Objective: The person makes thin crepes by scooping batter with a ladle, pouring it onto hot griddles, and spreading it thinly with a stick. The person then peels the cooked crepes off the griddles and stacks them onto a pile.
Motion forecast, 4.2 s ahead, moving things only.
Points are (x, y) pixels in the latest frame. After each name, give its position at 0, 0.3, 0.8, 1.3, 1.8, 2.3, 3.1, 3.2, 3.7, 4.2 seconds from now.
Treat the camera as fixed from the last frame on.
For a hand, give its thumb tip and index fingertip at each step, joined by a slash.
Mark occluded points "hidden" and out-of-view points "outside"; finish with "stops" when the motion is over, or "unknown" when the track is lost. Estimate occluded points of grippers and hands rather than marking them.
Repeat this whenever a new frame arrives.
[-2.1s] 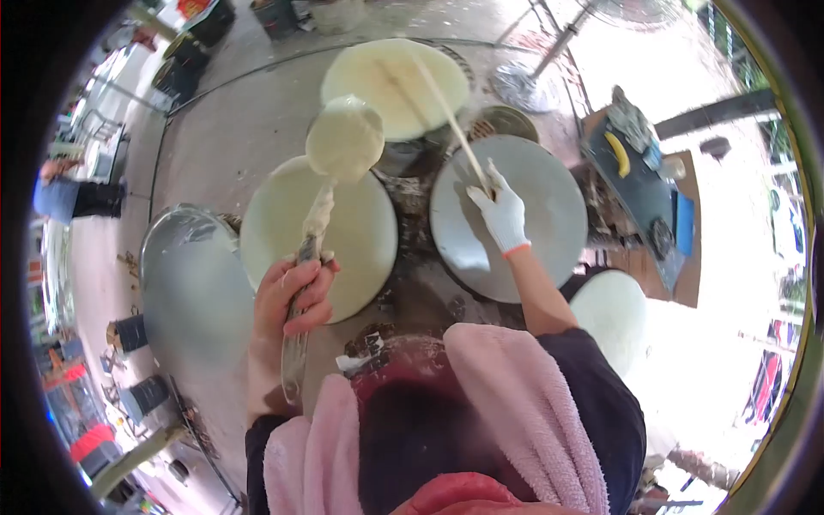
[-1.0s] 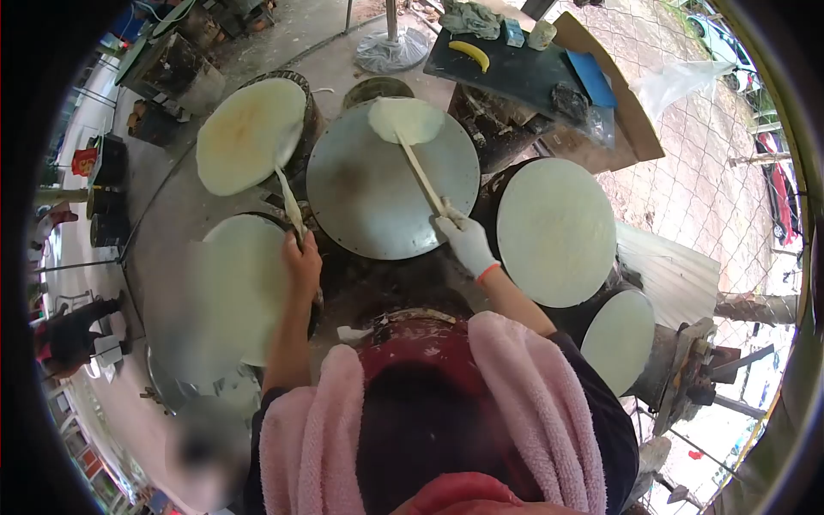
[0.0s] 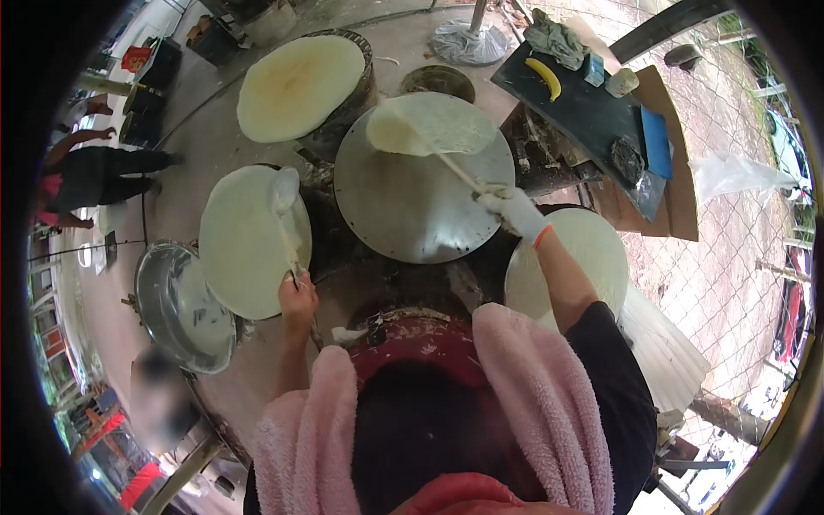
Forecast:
metal ladle: (285, 224) (289, 233) (295, 221) (335, 228) (274, 232) (261, 274) (331, 282) (335, 278) (333, 284) (346, 264)
flat wooden spreading stick: (453, 167) (453, 140) (434, 177) (438, 209) (362, 258) (392, 256) (474, 235) (463, 240) (489, 154) (506, 244)
left hand: (304, 268)/(307, 278) (309, 279)/(312, 289) (310, 261)/(307, 268) (333, 288)/(325, 288) (291, 295)/(291, 292) (278, 319)/(280, 323) (351, 327)/(353, 335) (355, 322)/(356, 330) (355, 330)/(357, 333) (364, 307)/(366, 319)
right hand: (485, 200)/(480, 198) (498, 177)/(493, 172) (485, 194)/(475, 184) (486, 226)/(478, 218) (359, 278)/(356, 280) (390, 278)/(398, 278) (486, 266)/(485, 272) (478, 280)/(493, 263) (485, 156)/(496, 146) (510, 268)/(502, 263)

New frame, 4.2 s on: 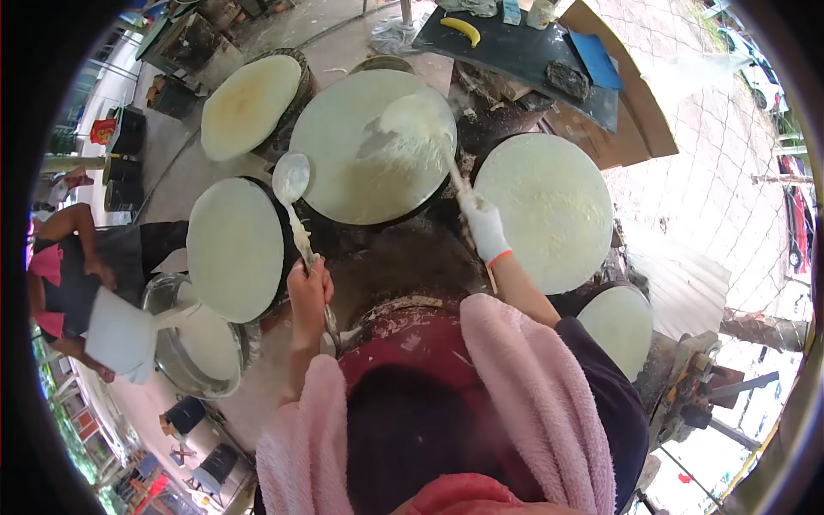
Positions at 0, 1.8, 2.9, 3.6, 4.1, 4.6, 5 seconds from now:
metal ladle: (294, 216) (296, 216) (258, 323) (243, 424) (189, 431) (169, 411) (166, 390)
flat wooden spreading stick: (455, 174) (411, 210) (432, 403) (377, 368) (199, 356) (189, 319) (171, 304)
thin round crepe: (236, 250) (236, 250) (236, 250) (236, 250) (236, 250) (236, 250) (219, 254)
left hand: (319, 256)/(322, 267) (281, 250)/(283, 252) (237, 338)/(248, 347) (245, 446)/(256, 449) (201, 446)/(203, 445) (181, 427)/(182, 425) (177, 411)/(179, 406)
right hand: (463, 194)/(458, 196) (427, 231)/(423, 236) (410, 445)/(423, 438) (398, 422)/(401, 405) (222, 364)/(208, 342) (209, 325)/(201, 312) (194, 302)/(184, 291)

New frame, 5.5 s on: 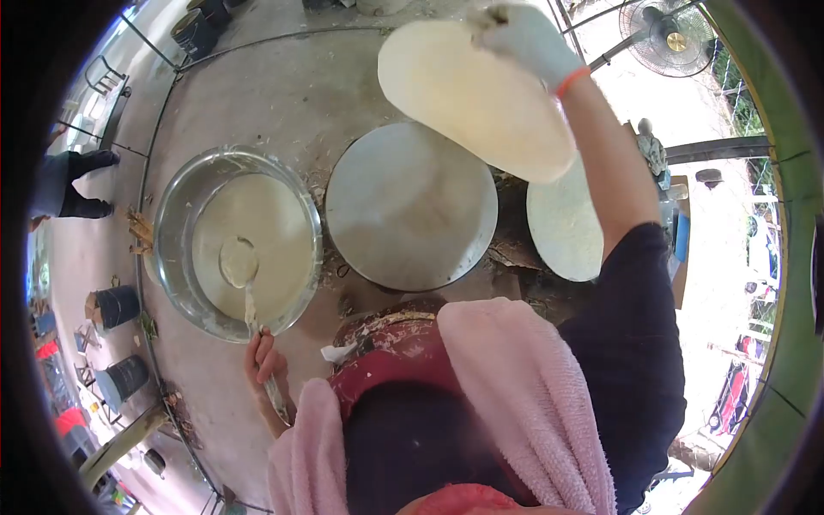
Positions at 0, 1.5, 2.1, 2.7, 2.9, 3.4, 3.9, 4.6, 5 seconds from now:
metal ladle: (249, 296) (266, 274) (285, 301) (189, 393) (92, 437) (114, 295) (405, 184) (303, 173) (317, 182)
flat wooden spreading stick: (487, 18) (422, 226) (337, 335) (283, 396) (256, 372) (391, 311) (495, 234) (484, 209) (486, 201)
thin round crepe: (474, 100) (487, 88) stops
left hand: (252, 336)/(264, 329) (254, 299)/(250, 298) (280, 317)/(287, 330) (184, 405)/(199, 411) (102, 447)/(116, 453) (124, 296)/(138, 303) (382, 190)/(398, 205) (333, 236)/(329, 238) (324, 251)/(322, 253)
right hand: (469, 35)/(478, 24) (426, 292)/(438, 271) (366, 389)/(373, 377) (342, 446)/(340, 427) (330, 440)/(332, 418) (399, 388)/(411, 369) (500, 304)/(508, 285) (485, 266)/(489, 255) (495, 260)/(497, 250)

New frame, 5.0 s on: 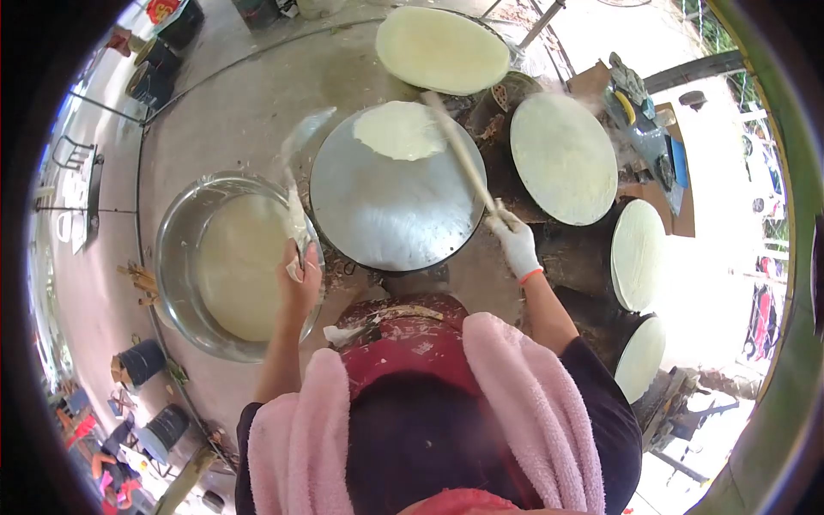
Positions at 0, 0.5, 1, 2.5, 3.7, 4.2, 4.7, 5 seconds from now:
metal ladle: (291, 183) (304, 217) (294, 269) (233, 302) (300, 323) (358, 266) (428, 180) (424, 160)
flat wooden spreading stick: (467, 161) (436, 168) (433, 186) (352, 248) (464, 253) (442, 151) (501, 209) (491, 218)
left hand: (314, 248)/(313, 250) (327, 267)/(328, 274) (330, 305)/(331, 312) (273, 349)/(273, 352) (339, 355)/(342, 356) (391, 319)/(392, 325) (435, 216)/(433, 228) (428, 178)/(427, 188)
right hand: (491, 218)/(492, 208) (475, 199)/(468, 196) (480, 195)/(469, 190) (349, 271)/(352, 271) (491, 269)/(492, 257) (462, 184)/(469, 156) (515, 239)/(507, 232) (499, 273)/(496, 263)

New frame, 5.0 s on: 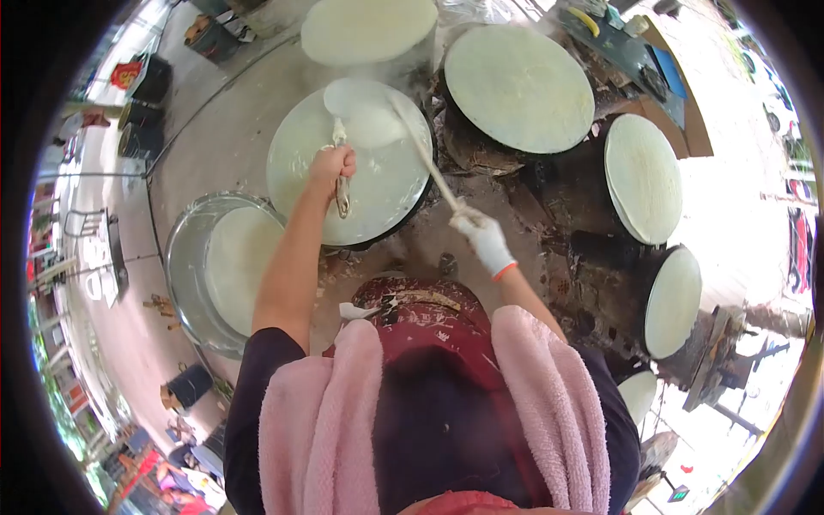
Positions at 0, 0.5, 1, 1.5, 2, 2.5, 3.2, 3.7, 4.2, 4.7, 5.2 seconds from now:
metal ladle: (339, 130) (316, 182) (543, 205) (743, 340) (711, 315) (719, 293) (729, 253) (728, 327) (725, 352) (697, 333) (733, 266)
flat wooden spreading stick: (430, 165) (362, 220) (546, 271) (638, 402) (663, 386) (710, 320) (723, 409) outside (637, 461) (677, 389) (679, 340)
thin round crepe: (672, 303) (672, 303) (672, 303) (672, 303) (672, 303) (669, 304) (701, 357) (635, 497) (615, 477) stops
left hand: (349, 146)/(350, 155) (321, 189)/(327, 193) (499, 212)/(509, 237) (727, 336)/(725, 357) (707, 308)/(704, 326) (714, 294)/(711, 309) (726, 236)/(721, 249) (730, 315)/(724, 328) (729, 347)/(721, 352) (688, 340)/(686, 331) (713, 281)/(715, 278)
right hand: (453, 221)/(451, 212) (376, 252)/(372, 251) (529, 332)/(528, 318) (609, 420)/(616, 426) (647, 402)/(655, 403) (691, 342)/(695, 340) (722, 402)/(721, 400) (664, 513)/(666, 512) (622, 474)/(626, 478) (654, 405)/(652, 405) (663, 348)/(658, 348)

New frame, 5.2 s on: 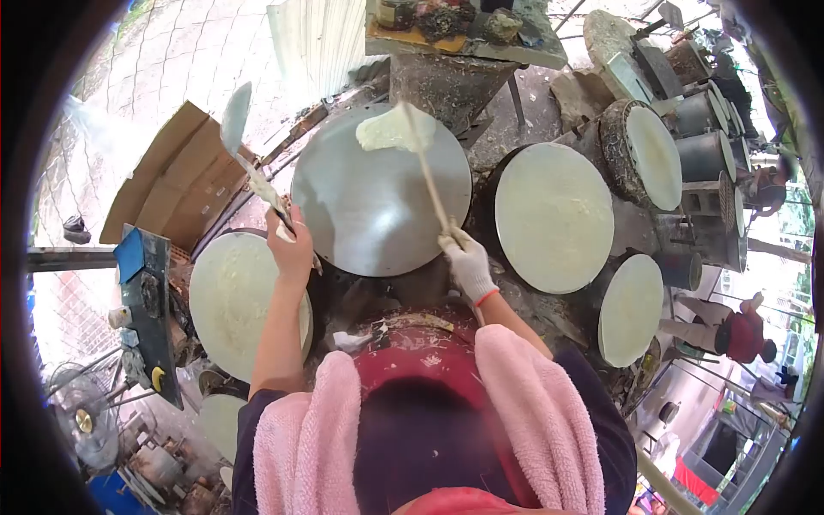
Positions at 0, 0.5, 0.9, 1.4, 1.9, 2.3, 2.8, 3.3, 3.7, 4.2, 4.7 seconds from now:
metal ladle: (251, 170) (260, 234) (262, 261) (281, 298) (269, 261) (304, 249) (339, 297) (259, 353) (287, 357) (326, 355) (333, 370)
flat wooden spreading stick: (429, 180) (385, 174) (406, 180) (414, 150) (400, 187) (386, 189) (401, 243) (397, 262) (437, 237) (447, 240) (431, 126)
left hand: (296, 212)/(289, 207) (287, 277)/(290, 279) (294, 300)/(297, 302) (317, 326)/(319, 329) (297, 294)/(294, 299) (318, 293)/(310, 295) (347, 344)/(345, 342) (288, 387)/(291, 389) (324, 385)/(327, 386) (361, 378)/(365, 379) (372, 390)/(377, 391)
right hand: (443, 239)/(447, 229) (425, 225)/(426, 218) (449, 211)/(447, 198) (456, 174)/(453, 169) (448, 187)/(439, 183) (445, 186)/(435, 185) (419, 292)/(414, 292) (396, 289)/(394, 298) (445, 266)/(445, 277) (469, 260)/(466, 243) (444, 134)/(455, 113)

